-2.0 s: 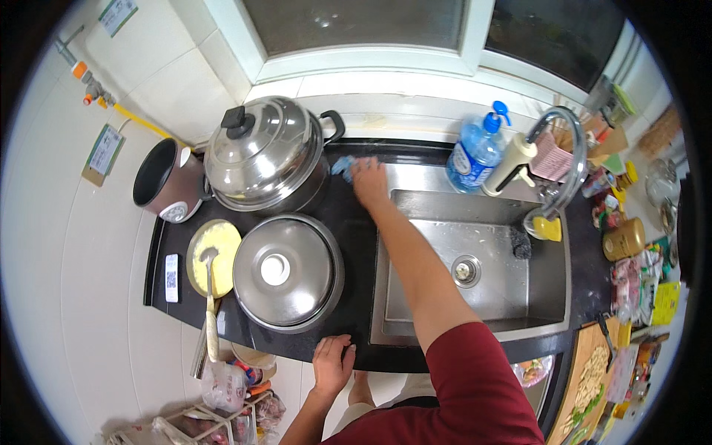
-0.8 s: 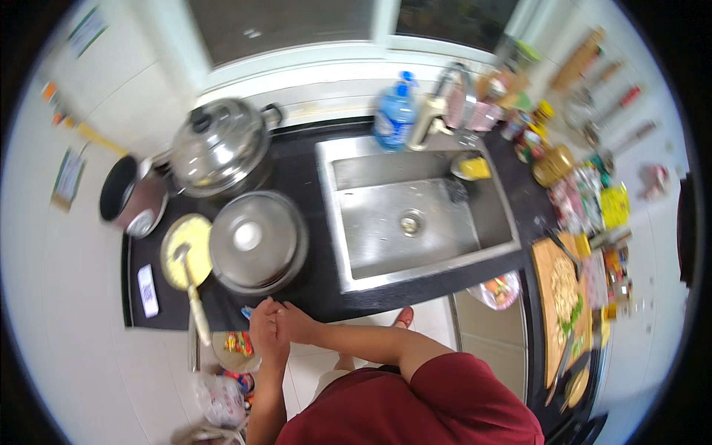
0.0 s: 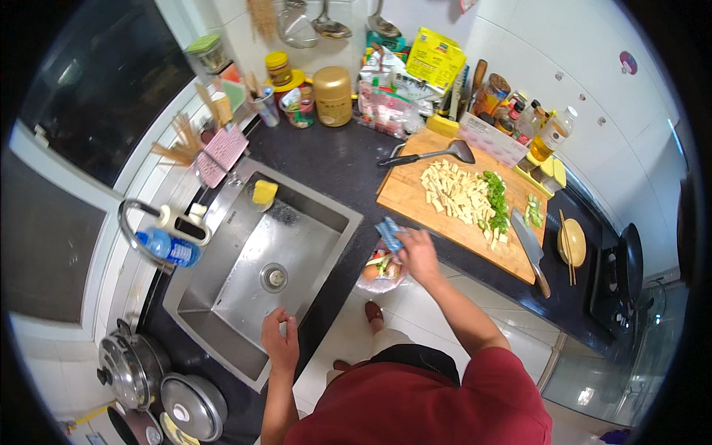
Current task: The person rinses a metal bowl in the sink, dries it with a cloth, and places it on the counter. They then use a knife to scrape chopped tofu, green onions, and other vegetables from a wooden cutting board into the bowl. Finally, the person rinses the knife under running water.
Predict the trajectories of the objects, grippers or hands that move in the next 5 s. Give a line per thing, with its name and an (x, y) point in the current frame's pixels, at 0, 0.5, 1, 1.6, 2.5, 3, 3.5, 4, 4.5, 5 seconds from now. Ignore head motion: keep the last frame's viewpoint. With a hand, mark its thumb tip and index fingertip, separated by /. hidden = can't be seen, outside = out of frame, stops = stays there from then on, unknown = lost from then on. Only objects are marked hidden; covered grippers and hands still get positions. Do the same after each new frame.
blue and white striped cloth: (389, 234) (400, 231) (351, 206) (358, 165) (462, 265) (546, 308) (568, 294) stops
left hand: (289, 319)/(282, 309) (336, 274)/(330, 263) (322, 279)/(315, 269) (324, 280)/(320, 272) (404, 285)/(408, 277) (461, 300)/(466, 290) (501, 331)/(507, 322) (497, 352)/(499, 345) (522, 332)/(522, 329) (530, 347)/(529, 346)
right hand: (403, 252)/(398, 235) (416, 249)/(412, 234) (360, 217)/(352, 201) (348, 171)/(351, 164) (461, 278)/(469, 264) (540, 314)/(550, 309) (569, 306)/(578, 304) (530, 341)/(530, 340) (546, 327)/(544, 324) (565, 324)/(564, 324)

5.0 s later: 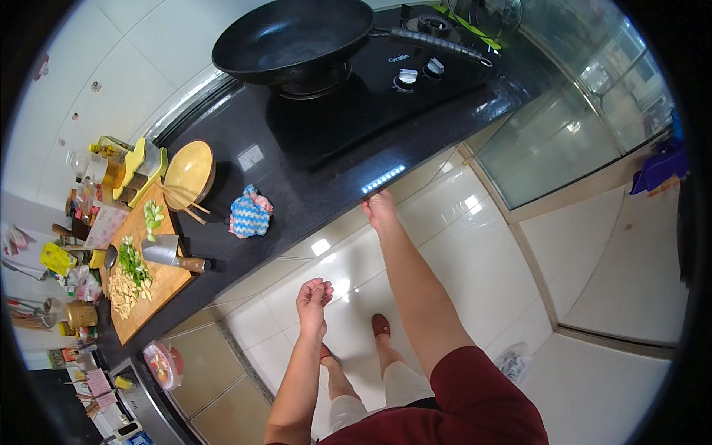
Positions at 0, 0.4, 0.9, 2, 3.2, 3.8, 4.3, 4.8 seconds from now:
beige cabinet door with metal edge: (328, 237) (338, 247) (342, 249) (336, 262) (303, 309) (295, 302) stops
left hand: (320, 285)/(322, 281) (340, 271)/(340, 265) (345, 303)/(340, 291) (332, 274)/(338, 274) (336, 308)/(316, 298) (358, 246)/(351, 238) (337, 214)/(326, 206) (317, 174)/(307, 166)
right hand: (366, 183)/(366, 185) (380, 235)/(380, 242) (388, 248)/(388, 252) (384, 275)/(381, 280) (401, 294)/(392, 298) (375, 234)/(372, 241) (355, 227)/(358, 230) (351, 221)/(353, 223)

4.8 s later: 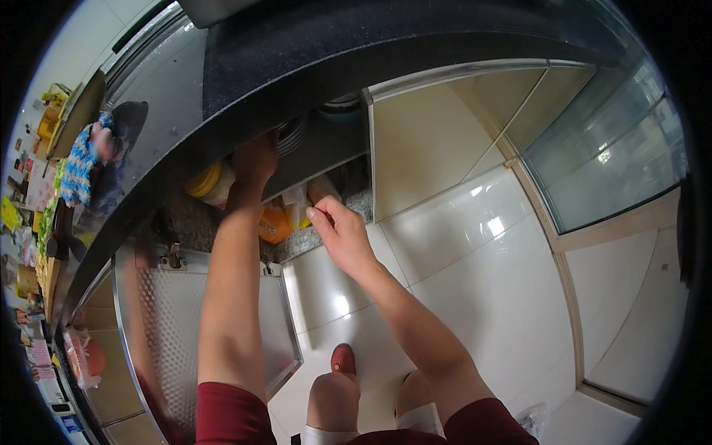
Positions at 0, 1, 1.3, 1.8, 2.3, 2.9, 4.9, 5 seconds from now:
white ceramic bowl: hidden (268, 107) (250, 115) (258, 113) (266, 111) (273, 112) hidden hidden
left hand: (276, 131)/(264, 119) (260, 111)/(234, 92) (241, 109)/(221, 101) (242, 112)/(220, 101) (265, 120)/(243, 106) (261, 121)/(248, 104) (254, 105)/(254, 77) (259, 111)/(260, 80)
right hand: (311, 211)/(319, 216) (309, 197)/(318, 198) (299, 148)/(301, 132) (299, 107)/(310, 102) (294, 97)/(294, 93) (293, 99)/(296, 101) (285, 105)/(292, 108) (283, 107)/(290, 108)

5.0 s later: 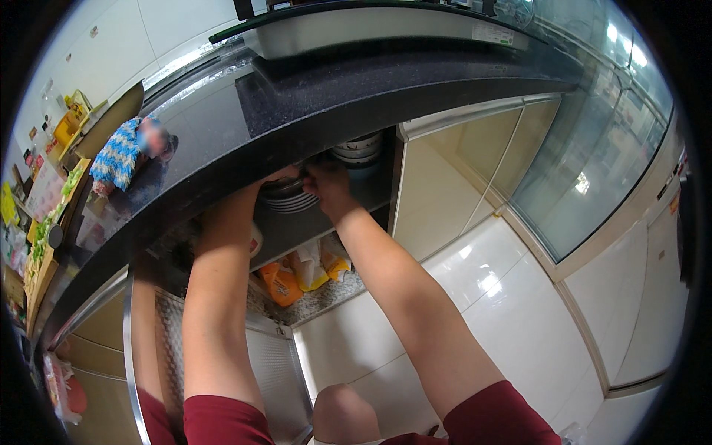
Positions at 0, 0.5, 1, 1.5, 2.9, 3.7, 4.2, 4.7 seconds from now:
beige cabinet door with metal edge: (169, 356) (169, 356) (169, 356) (169, 356) (169, 356) (169, 356) (173, 379) (244, 399)
darker steel bowl: hidden hidden hidden hidden (360, 270) (381, 304) (504, 291) (526, 187)
shiny steel bowl: hidden hidden hidden hidden hidden hidden (406, 327) (313, 232)
left hand: (284, 164)/(285, 136) (299, 157)/(295, 144) (296, 153)/(290, 136) (287, 155)/(280, 134) (294, 184)/(296, 173) (295, 293)/(288, 286) (189, 404)/(135, 360) (250, 404)/(235, 402)
right hand: (308, 162)/(312, 164) (306, 158)/(308, 162) (303, 159)/(307, 164) (302, 149)/(308, 151) (400, 278)/(406, 278) (432, 319)/(433, 317) (566, 327)/(558, 320) (630, 252)/(624, 241)

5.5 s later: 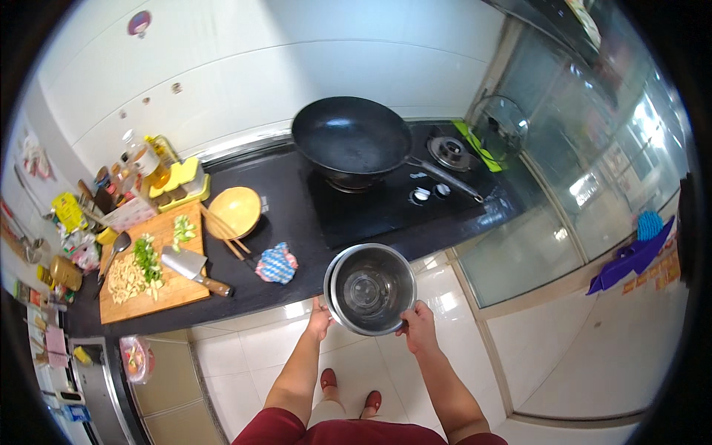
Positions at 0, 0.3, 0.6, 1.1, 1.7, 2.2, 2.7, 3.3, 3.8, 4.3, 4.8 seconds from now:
beige cabinet door with metal edge: (284, 319) (256, 320) (256, 320) hidden hidden hidden hidden hidden hidden hidden hidden
darker steel bowl: (373, 289) (322, 292) (305, 281) (305, 252) (271, 229) (250, 235) (248, 236) (254, 230) (276, 226) (265, 217) (261, 209)
shiny steel bowl: (328, 289) (282, 297) (267, 294) (268, 267) (243, 241) (227, 252) (230, 249) (232, 246) (244, 247) (218, 279) (206, 286)
yellow bowl: (234, 212) (234, 212) (234, 212) (234, 212) (232, 186) (226, 182) stops
pair of wooden chopsticks: (224, 231) (224, 231) (224, 231) (224, 231) (214, 196) (207, 192) stops
left hand: (332, 310)/(318, 291) (297, 333)/(300, 328) (241, 307)/(247, 306) (224, 243)/(227, 242) (212, 207)/(215, 205) (198, 232)/(196, 231) (204, 267)/(199, 261) (226, 261)/(219, 257) (233, 264)/(233, 264) (202, 307)/(205, 302) (195, 320)/(196, 316)
right hand: (402, 312)/(405, 311) (360, 305)/(364, 306) (345, 294)/(347, 292) (346, 270)/(348, 269) (305, 251)/(309, 251) (283, 250)/(288, 251) (280, 236)/(292, 226) (287, 225)/(295, 220) (313, 242)/(318, 242) (292, 234)/(296, 235) (277, 272)/(274, 259)

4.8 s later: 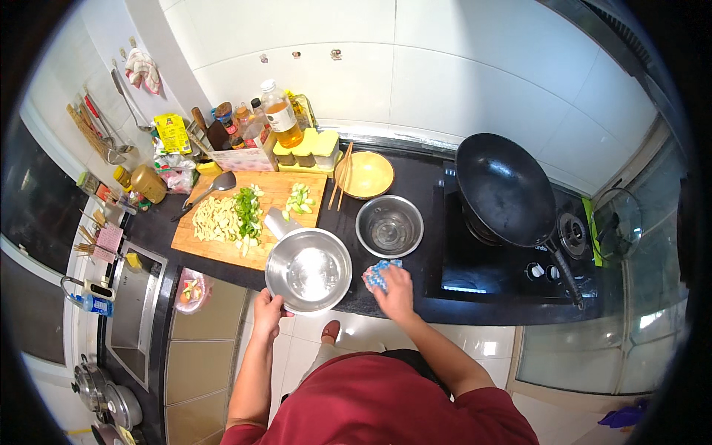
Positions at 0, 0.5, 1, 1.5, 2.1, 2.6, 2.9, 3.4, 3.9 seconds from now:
blue and white striped cloth: (380, 275) (351, 233) hidden hidden (364, 257) (378, 267) stops
shiny steel bowl: (308, 270) (300, 262) (335, 257) (346, 266) (280, 243) (187, 243) (181, 239) (178, 238) (181, 232)
cleaver with wooden handle: (279, 222) (279, 222) (279, 222) (279, 222) (279, 222) (283, 234) (267, 227) (259, 223) (261, 242)
left hand: (281, 296)/(284, 291) (276, 288)/(279, 282) (303, 281)/(309, 276) (310, 287)/(318, 279) (260, 270)/(264, 262) (188, 269)/(187, 268) (183, 264)/(184, 264) (176, 263)/(177, 262) (195, 266)/(195, 269)
right hand: (381, 282)/(383, 269) (346, 248)/(343, 242) (367, 232)/(352, 225) (391, 247)/(368, 243) (361, 265)/(371, 248) (321, 277)/(323, 255) (303, 265)/(309, 251) (289, 265)/(291, 265) (285, 285)/(287, 286)

